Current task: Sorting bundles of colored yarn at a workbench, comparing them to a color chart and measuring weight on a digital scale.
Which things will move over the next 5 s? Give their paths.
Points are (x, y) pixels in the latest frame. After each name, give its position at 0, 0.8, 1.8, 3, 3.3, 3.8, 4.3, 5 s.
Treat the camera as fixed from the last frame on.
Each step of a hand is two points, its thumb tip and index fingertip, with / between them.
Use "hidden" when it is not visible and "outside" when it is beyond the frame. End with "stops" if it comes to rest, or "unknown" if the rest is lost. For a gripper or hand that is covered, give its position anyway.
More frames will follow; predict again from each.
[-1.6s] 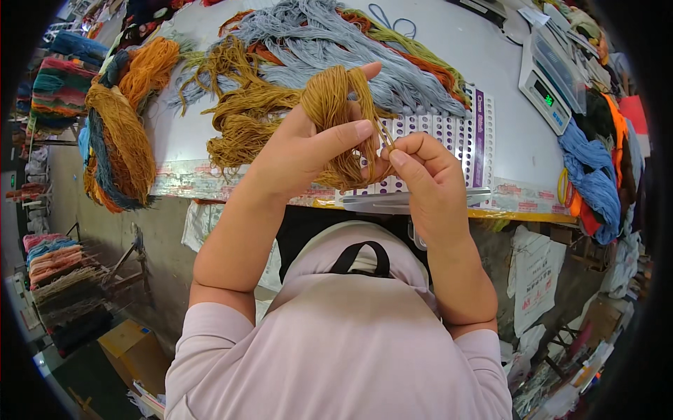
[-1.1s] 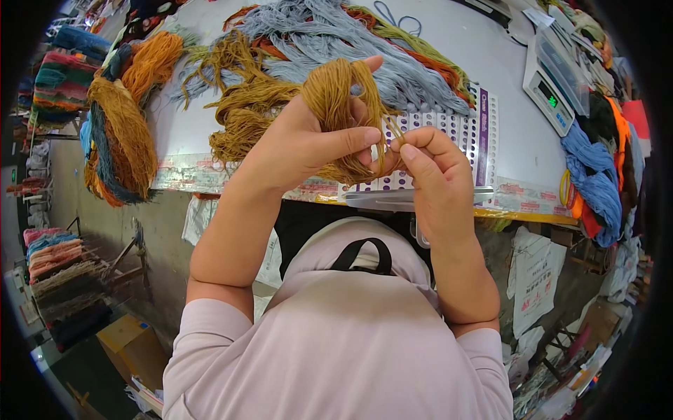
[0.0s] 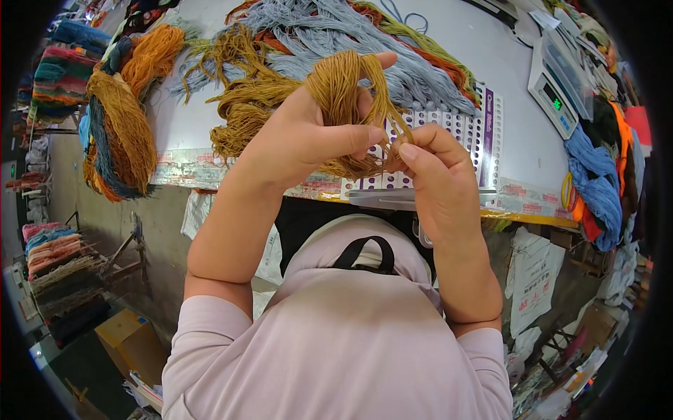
mustard yellow yarn bundle: (339, 97) (191, 131) (308, 90) (231, 86) (271, 57) (349, 100) (362, 107) (367, 104)
white and purple perforated chart cards with metal clip: (436, 149) (436, 149) (432, 153) (421, 153) (432, 151) stops
left hand: (381, 140)/(384, 62) (91, 116)/(91, 122) (419, 116)/(411, 117) (181, 38)/(181, 40) (300, 33)/(315, 33) (389, 95)/(420, 101) (411, 125)/(426, 108) (411, 126)/(427, 104)
right hand: (404, 149)/(400, 145) (610, 231)/(608, 223) (427, 124)/(426, 118) (435, 123)/(433, 113) (427, 123)/(430, 112) (421, 142)/(411, 140) (423, 154)/(405, 154) (426, 158)/(410, 159)

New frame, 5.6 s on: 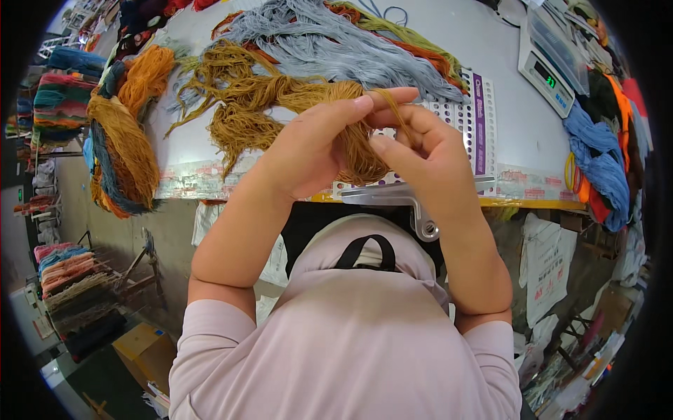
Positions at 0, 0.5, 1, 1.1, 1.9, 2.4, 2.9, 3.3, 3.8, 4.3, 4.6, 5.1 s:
mustard yellow yarn bundle: (336, 110) (329, 109) (333, 109) (333, 109) (325, 109) (312, 104) (231, 126) (294, 91) (307, 94) (293, 95) (315, 91) (319, 92)
left hand: (364, 95)/(405, 100) (345, 95)/(391, 101) (365, 105)/(399, 101) (362, 106)/(400, 103) (349, 99)/(393, 100) (310, 124)/(347, 123) (102, 125)/(101, 130) (401, 108)/(408, 105) (417, 109)/(410, 115) (334, 64)/(334, 66) (343, 63)/(349, 67) (423, 112)/(412, 104)
right hand: (381, 139)/(376, 127) (384, 141)/(382, 140) (379, 134)/(372, 120) (373, 130)/(366, 118) (362, 137)/(363, 133) (452, 143)/(432, 133) (625, 209)/(624, 210) (461, 102)/(453, 106) (427, 110)/(429, 109) (434, 118)/(432, 102) (438, 111)/(441, 111) (444, 107)/(444, 96)

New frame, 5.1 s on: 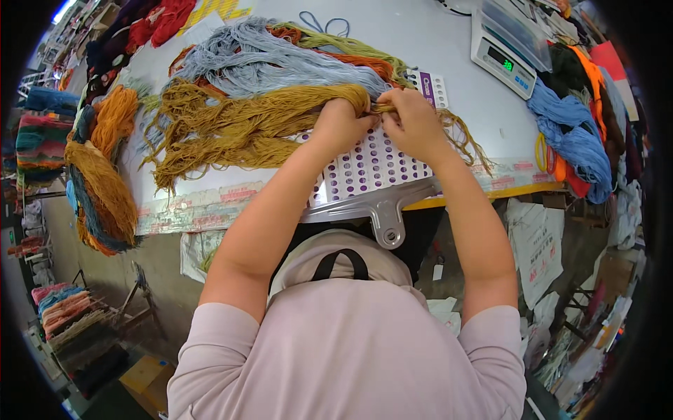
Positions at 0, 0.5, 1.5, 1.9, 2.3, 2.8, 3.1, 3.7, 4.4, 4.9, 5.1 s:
mustard yellow yarn bundle: (268, 118) (270, 114) (271, 114) (243, 117) (232, 120) (210, 104) (226, 99) (262, 130) (268, 136) (266, 145) (264, 146)
left hand: (372, 121)/(360, 115) (358, 118)/(364, 113) (361, 110)/(351, 109) (260, 96)/(257, 96) (195, 104)/(196, 116) (162, 47)/(171, 48) (236, 55)/(255, 49) (294, 128)/(349, 117) (289, 138)/(318, 111) (283, 135)/(338, 120) (276, 130)/(330, 118)
right hand: (391, 112)/(389, 101) (397, 91)/(391, 86) (380, 120)/(377, 117) (375, 117)/(376, 114) (375, 116)/(372, 114) (376, 117)/(373, 116) (355, 121)/(357, 116) (317, 153)/(314, 149) (322, 169)/(318, 165) (304, 156)/(300, 149) (308, 158)/(304, 155)

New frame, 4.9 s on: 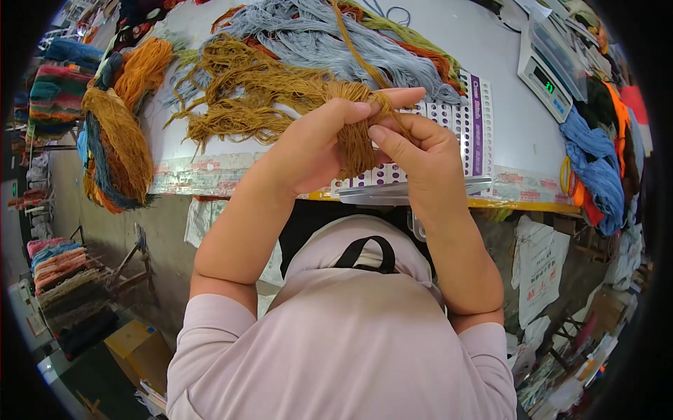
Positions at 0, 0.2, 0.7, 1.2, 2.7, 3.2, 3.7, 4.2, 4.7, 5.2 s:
mustard yellow yarn bundle: (336, 110) (333, 111) (334, 108) (328, 108) (324, 104) (232, 113) (308, 96) (321, 95) (323, 93) (320, 99)
left hand: (365, 102)/(410, 101) (356, 97)/(402, 98) (360, 98)/(396, 98) (352, 88)/(397, 91) (344, 88)/(388, 93) (115, 108)/(114, 118) (412, 107)/(416, 103) (429, 108)/(416, 120) (432, 106)/(421, 115) (436, 106)/(425, 114)
right hand: (377, 130)/(370, 122) (381, 133)/(373, 129) (385, 145)/(385, 137) (380, 128)/(380, 113) (389, 134)/(383, 131) (606, 198)/(605, 204) (499, 111)/(490, 110) (438, 111)/(441, 113) (439, 109)/(442, 108) (439, 115)/(436, 111)

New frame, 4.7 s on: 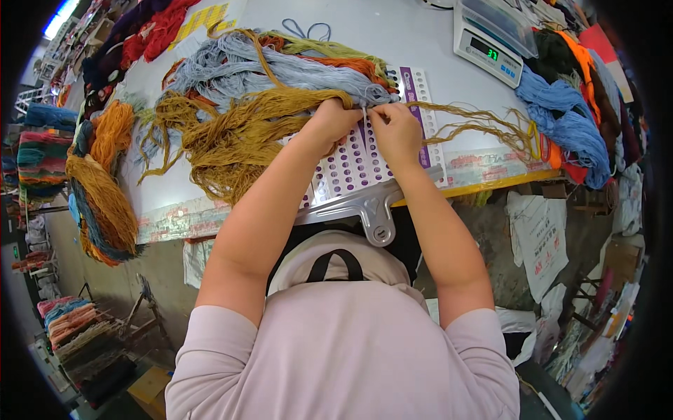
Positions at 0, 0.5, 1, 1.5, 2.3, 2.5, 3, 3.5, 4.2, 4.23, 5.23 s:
mustard yellow yarn bundle: (258, 128) (257, 134) (246, 134) (251, 125) (211, 136) (213, 139) (272, 136) (260, 137) (259, 127) stops
left hand: (364, 112)/(355, 124) (368, 111)/(360, 122) (265, 80)/(267, 86) (288, 91)/(298, 86) (159, 95)/(155, 102) (175, 72)/(177, 68) (297, 122)/(343, 110) (260, 122)/(306, 102) (311, 147)/(298, 79) (311, 148)/(298, 80) (299, 127)/(310, 88)
right hand: (374, 113)/(377, 111) (373, 119)/(371, 116) (378, 121)/(377, 108) (386, 119)/(385, 94) (383, 112)/(381, 107) (382, 111)/(381, 106) (339, 137)/(332, 138) (333, 149)/(325, 149) (339, 160)/(329, 156) stops

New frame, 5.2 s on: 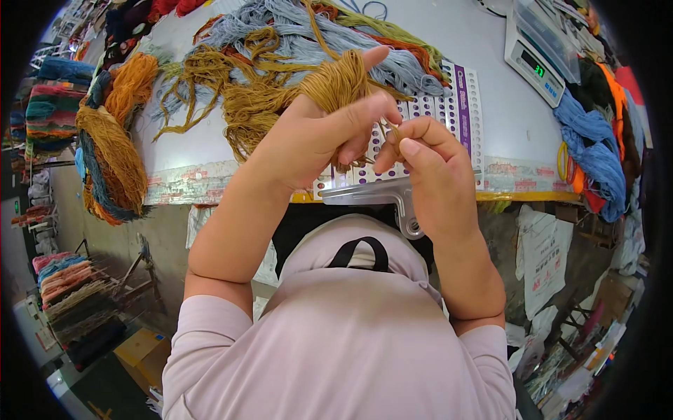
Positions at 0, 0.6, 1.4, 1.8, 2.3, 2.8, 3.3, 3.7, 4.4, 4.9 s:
mustard yellow yarn bundle: (328, 92) (328, 101) (315, 109) (317, 115) (312, 114) (306, 109) (270, 116) (218, 118) (297, 89) (297, 93)
left hand: (377, 100)/(382, 62) (346, 70)/(390, 47) (353, 95)/(388, 88) (348, 99)/(395, 100) (339, 102)/(383, 99) (340, 132)/(373, 96) (138, 109)/(139, 111) (126, 83)/(125, 88) (421, 99)/(413, 104) (422, 99)/(416, 100)
right hand: (405, 146)/(394, 138) (370, 135)/(362, 129) (383, 127)/(376, 112) (356, 140)/(354, 134) (360, 143)/(362, 143) (370, 138)/(369, 135) (584, 158)/(581, 161) (630, 178)/(625, 167) (432, 101)/(432, 102) (438, 108)/(434, 100)

